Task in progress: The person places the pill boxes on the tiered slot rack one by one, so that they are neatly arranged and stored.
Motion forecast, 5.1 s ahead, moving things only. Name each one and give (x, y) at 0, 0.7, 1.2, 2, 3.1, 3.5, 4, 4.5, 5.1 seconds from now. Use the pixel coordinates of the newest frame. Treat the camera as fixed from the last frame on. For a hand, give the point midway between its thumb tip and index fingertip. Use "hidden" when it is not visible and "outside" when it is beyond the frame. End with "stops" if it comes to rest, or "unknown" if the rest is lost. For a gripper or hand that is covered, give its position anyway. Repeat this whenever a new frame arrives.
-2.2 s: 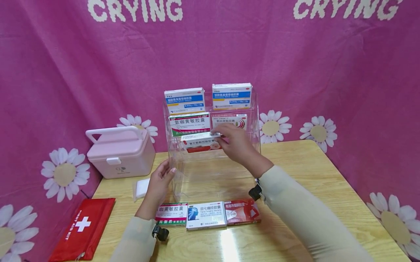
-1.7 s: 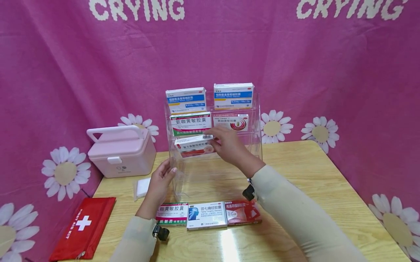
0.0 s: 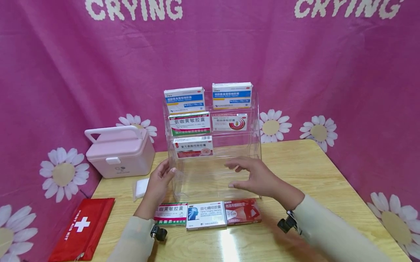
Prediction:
orange-red pill box: (242, 211) (242, 211) (242, 212) (247, 215) (254, 219) (253, 214) (247, 164) (239, 132) (232, 141)
right hand: (228, 172) (251, 209) (250, 209) (255, 213) (264, 209) (263, 205) (260, 160) (252, 128) (243, 134)

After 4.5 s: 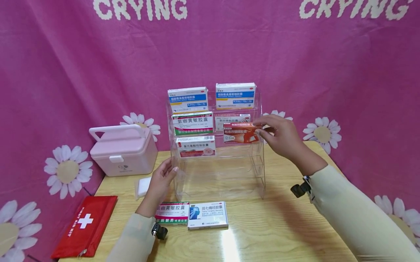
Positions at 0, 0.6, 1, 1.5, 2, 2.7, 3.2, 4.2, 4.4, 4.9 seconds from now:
orange-red pill box: (242, 132) (235, 142) stops
white pill box with blue head picture: (208, 215) (208, 215) (208, 215) (208, 215) (208, 215) (208, 215) (208, 215) (215, 220) (222, 221) (229, 218)
right hand: (255, 128) (246, 135) (246, 138) (247, 139) (240, 163) (227, 206) (223, 212) (228, 214) (233, 214) (241, 209)

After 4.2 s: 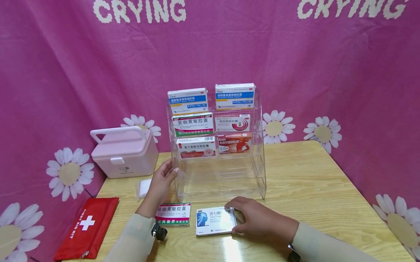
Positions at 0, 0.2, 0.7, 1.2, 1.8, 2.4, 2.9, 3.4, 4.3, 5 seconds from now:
white pill box with blue head picture: (216, 221) (223, 222) (230, 219) (228, 217) (215, 177) (208, 162) (206, 165) (201, 167) stops
right hand: (229, 215) (234, 215) (243, 210) (244, 205) (235, 171) (227, 157) (223, 159) (219, 161) (213, 168) (189, 209)

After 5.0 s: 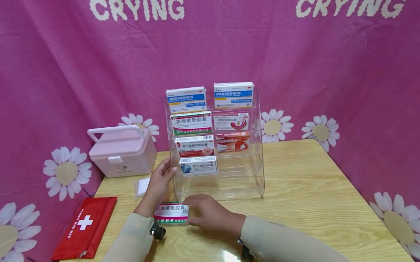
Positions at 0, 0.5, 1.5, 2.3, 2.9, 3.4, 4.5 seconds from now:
white, pink and green pill box: (171, 213) (172, 213) (195, 220) (213, 222) (220, 217) (223, 216) (239, 154)
right hand: (188, 208) (187, 210) (215, 220) (227, 217) (232, 214) (239, 208) (255, 147)

